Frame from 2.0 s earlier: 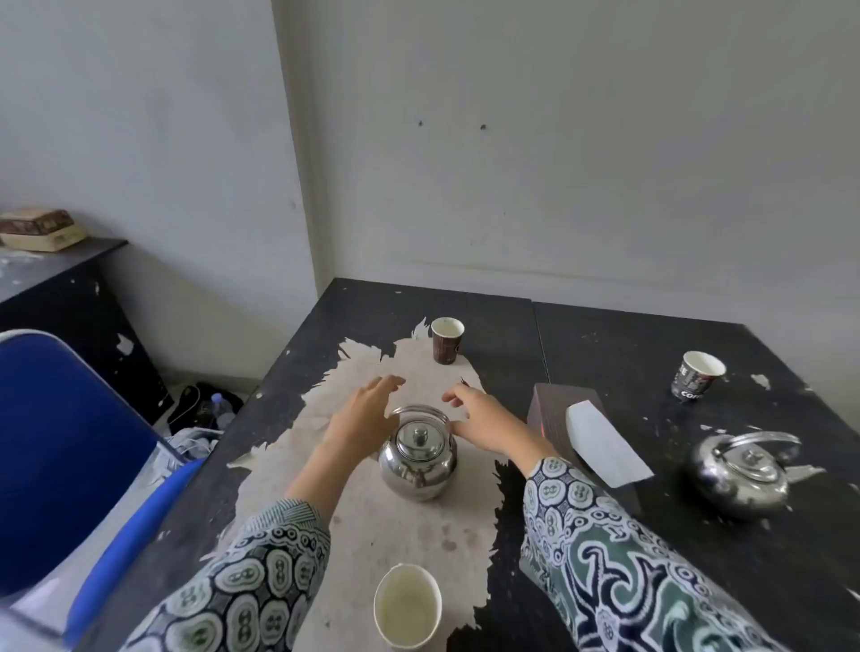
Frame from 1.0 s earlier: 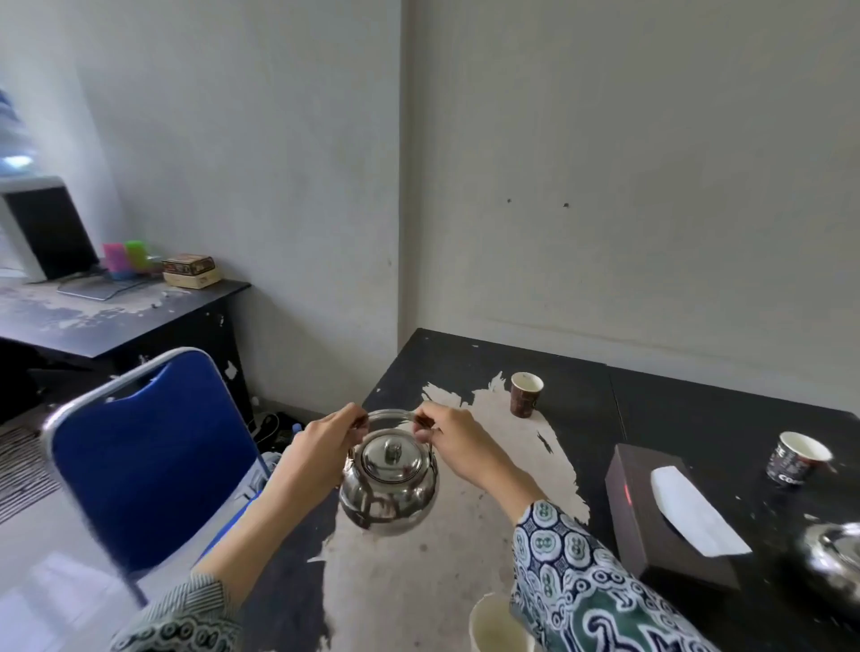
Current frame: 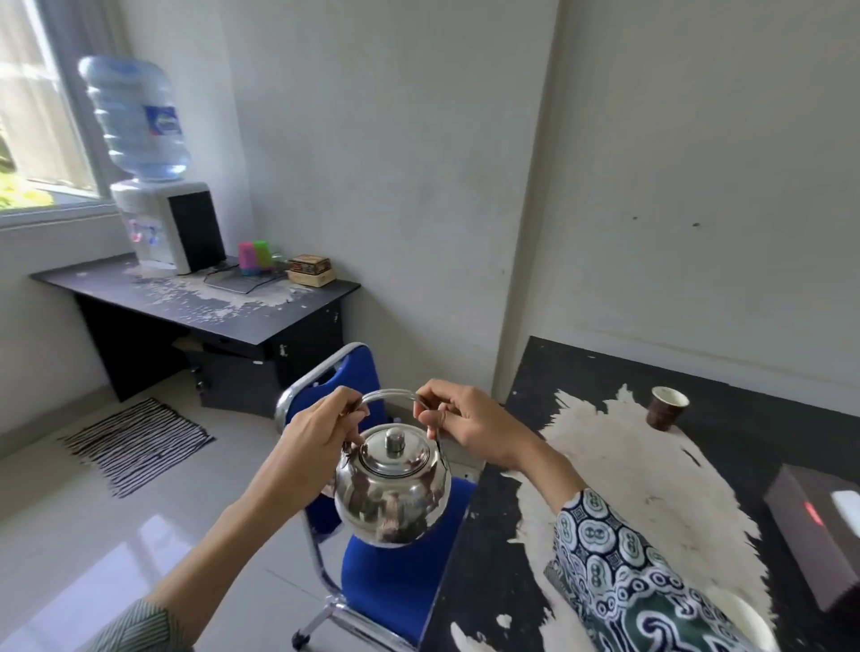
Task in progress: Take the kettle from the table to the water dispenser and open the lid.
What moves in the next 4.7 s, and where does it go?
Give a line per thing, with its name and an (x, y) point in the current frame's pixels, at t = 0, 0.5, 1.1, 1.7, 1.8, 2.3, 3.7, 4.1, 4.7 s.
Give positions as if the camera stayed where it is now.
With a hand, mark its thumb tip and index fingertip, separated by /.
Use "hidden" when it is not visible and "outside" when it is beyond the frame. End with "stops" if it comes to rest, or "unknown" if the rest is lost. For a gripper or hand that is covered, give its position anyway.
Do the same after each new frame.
steel kettle: (392, 487) (166, 398) (24, 342) (29, 271) (31, 262) (56, 241) (116, 255) (121, 261) (124, 268)
round steel kettle lid: (394, 448) (193, 382) (57, 335) (51, 274) (52, 264) (75, 248) (125, 259) stops
left hand: (356, 411)/(364, 419) (151, 356)/(154, 354) (25, 311)/(30, 310) (34, 255)/(30, 253) (38, 247)/(34, 246) (69, 231)/(57, 230) (107, 253)/(107, 257) (112, 274)/(112, 269) (125, 267)/(132, 269)
right hand: (421, 415)/(417, 420) (208, 352)/(203, 356) (72, 309)/(70, 311) (62, 256)/(58, 256) (63, 250)/(60, 251) (82, 236)/(81, 236) (126, 269)/(123, 262) (129, 268)/(124, 264) (120, 255)/(133, 259)

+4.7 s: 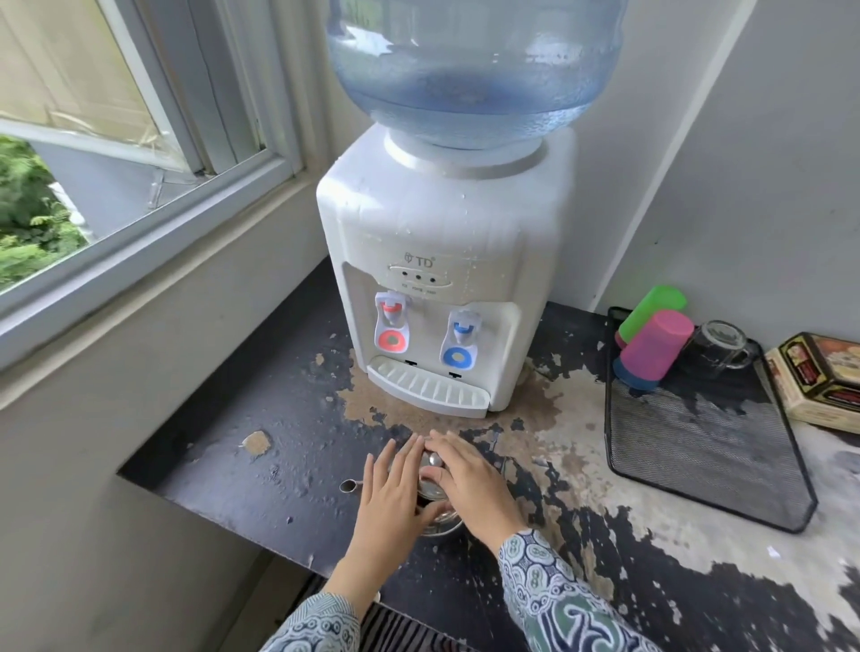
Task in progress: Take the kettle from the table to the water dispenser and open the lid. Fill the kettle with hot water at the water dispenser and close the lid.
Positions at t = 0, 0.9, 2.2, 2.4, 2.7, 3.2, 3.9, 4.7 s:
steel kettle: (434, 497) (441, 486) (407, 426) (388, 389) (389, 373) (376, 353) (381, 363) (379, 362)
round steel kettle lid: (433, 470) (508, 448) (514, 470) stops
red hot water tap lever: (391, 340) (391, 340) (391, 340) (391, 340) (391, 340) (391, 340) (378, 325) (371, 317)
left hand: (448, 506)/(420, 462) (457, 510)/(426, 436) (408, 448)/(354, 391) (407, 426)/(356, 355) (411, 400)/(369, 340) (400, 383)/(369, 333) (410, 383)/(374, 332) (406, 380)/(378, 332)
right hand: (420, 466)/(423, 436) (513, 438)/(513, 444) (421, 405)/(420, 386) (408, 373)/(410, 360) (413, 354)/(422, 349) (401, 340)/(408, 316) (402, 316)/(392, 339) (391, 316)/(383, 314)

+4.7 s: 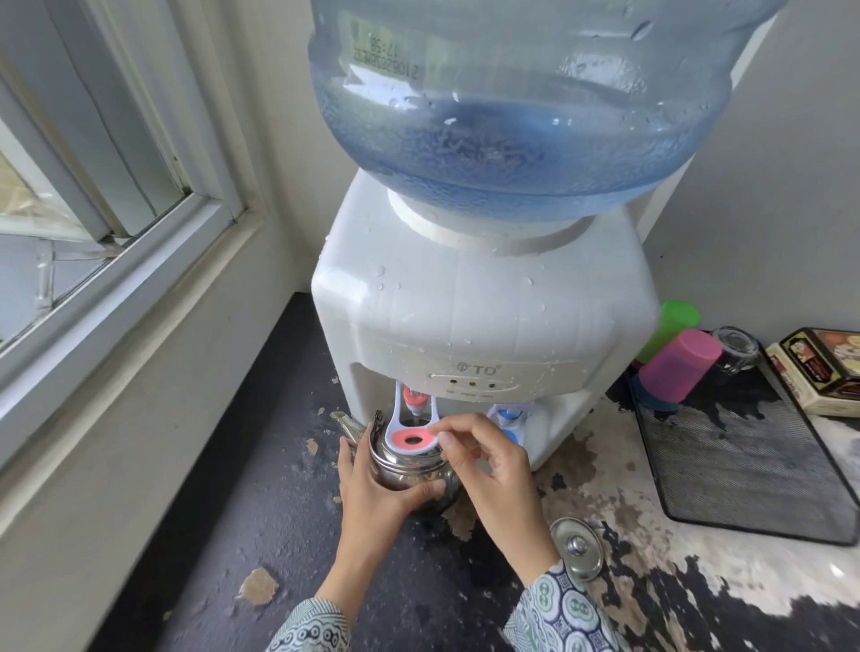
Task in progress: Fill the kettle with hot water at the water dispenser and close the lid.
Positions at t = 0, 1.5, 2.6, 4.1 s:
left hand: (452, 488)/(395, 421) (448, 486)/(403, 424) (445, 489)/(402, 424) (459, 528)/(392, 436)
right hand: (441, 436)/(428, 432) (431, 446)/(429, 439) (419, 441)/(431, 446) (438, 466)/(460, 449)

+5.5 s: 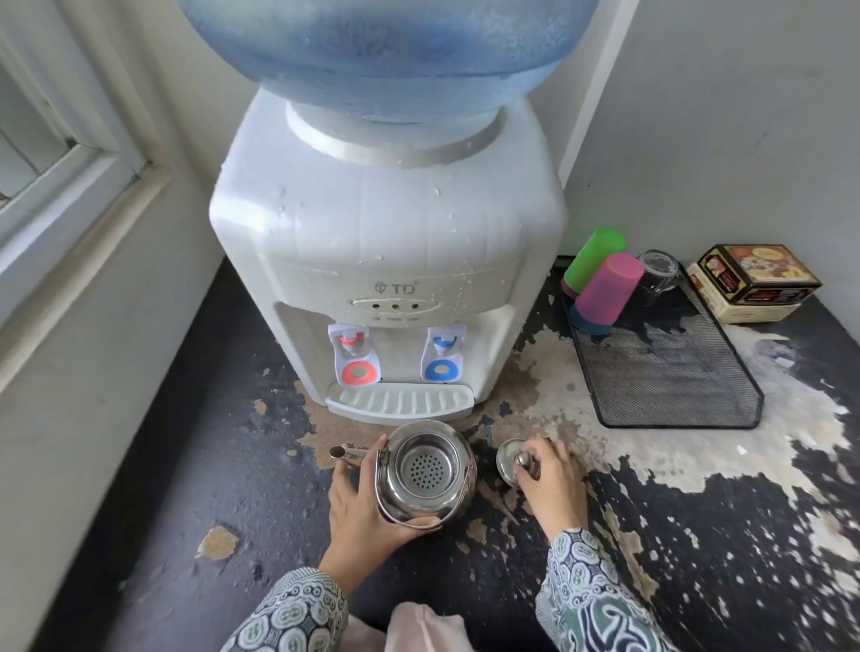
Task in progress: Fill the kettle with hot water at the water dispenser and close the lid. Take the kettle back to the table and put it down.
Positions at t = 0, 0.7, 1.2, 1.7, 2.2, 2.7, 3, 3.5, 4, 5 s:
steel kettle: (426, 475) (417, 478) (414, 477) (418, 473) (424, 482) (461, 505) (645, 627) outside hidden hidden
round steel kettle lid: (516, 461) (422, 463) (421, 461) (422, 458) (425, 465) (461, 486) (646, 596) outside hidden hidden
left hand: (443, 528)/(388, 435) (442, 526)/(382, 436) (446, 527)/(380, 435) (440, 526)/(402, 434) (420, 459)/(398, 444) (434, 467)/(429, 480) (640, 594)/(608, 598) outside unknown
right hand: (518, 467)/(522, 456) (418, 475)/(427, 457) (418, 473)/(423, 451) (416, 470)/(424, 452) (423, 471)/(426, 453) (469, 477)/(473, 478) (663, 580)/(657, 574) outside unknown

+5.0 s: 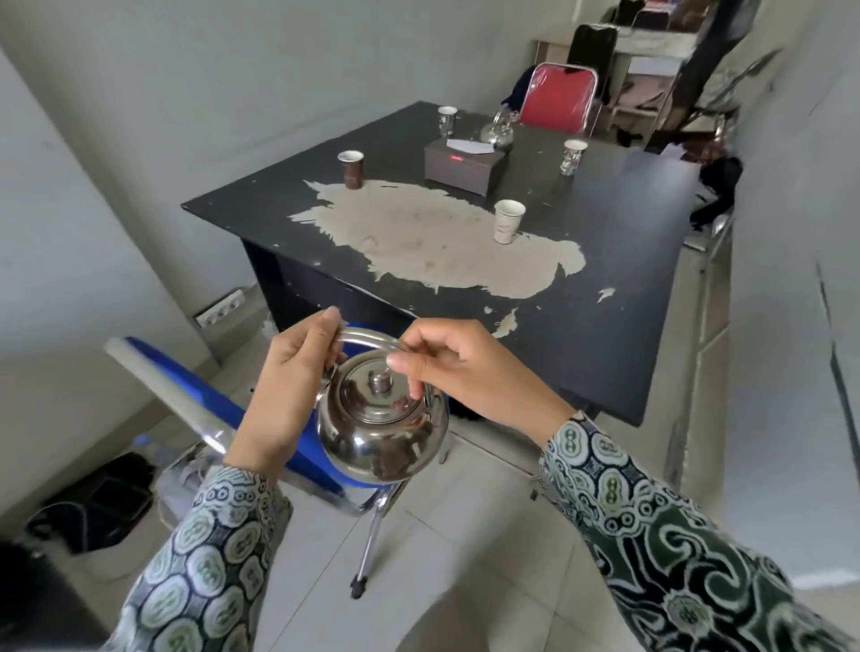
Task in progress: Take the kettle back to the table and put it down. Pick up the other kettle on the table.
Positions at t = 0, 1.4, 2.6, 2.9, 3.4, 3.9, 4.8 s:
steel kettle: (382, 418) (491, 257) (431, 207) (427, 207) (425, 206) stops
round steel kettle lid: (380, 387) (505, 228) (433, 186) stops
left hand: (347, 298)/(353, 350) (487, 195)/(491, 215) (430, 163)/(424, 173) (432, 168)/(410, 178) (449, 187)/(407, 182) (455, 160)/(419, 156) (539, 92)/(529, 95)
right hand: (398, 352)/(409, 372) (506, 203)/(504, 212) (431, 166)/(430, 171) (427, 167)/(431, 168) (431, 159)/(428, 169) (461, 140)/(452, 152) (554, 102)/(548, 104)

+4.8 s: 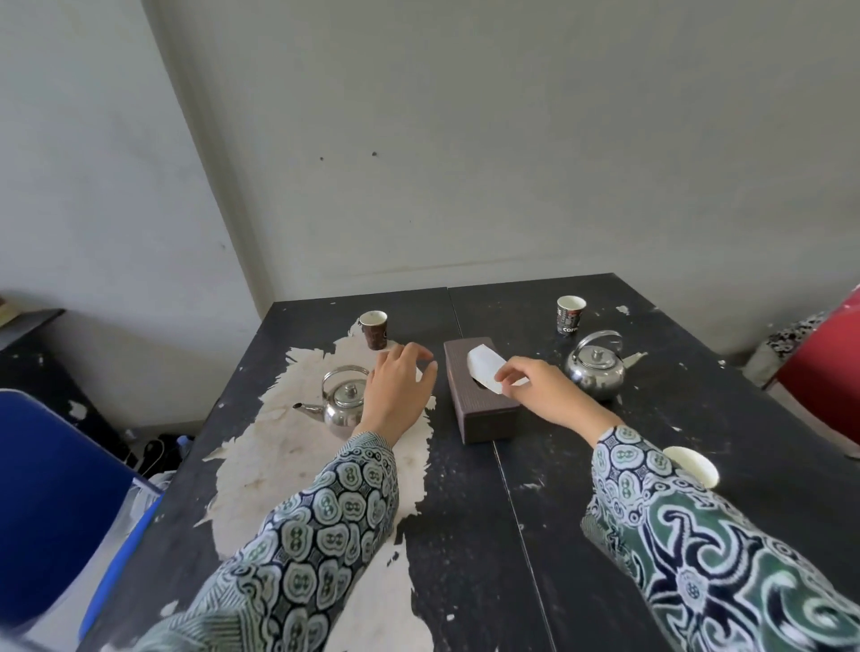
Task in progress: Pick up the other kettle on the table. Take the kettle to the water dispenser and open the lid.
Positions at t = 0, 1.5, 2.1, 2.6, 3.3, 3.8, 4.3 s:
steel kettle: (595, 370) (598, 370) (591, 381) (505, 392) outside outside outside
left hand: (435, 361)/(433, 356) (582, 350)/(580, 355) (566, 364)/(570, 365) (460, 387)/(461, 383) outside outside outside
right hand: (509, 383)/(499, 380) (610, 387)/(613, 353) (593, 373)/(593, 356) (487, 382)/(496, 350) outside outside outside

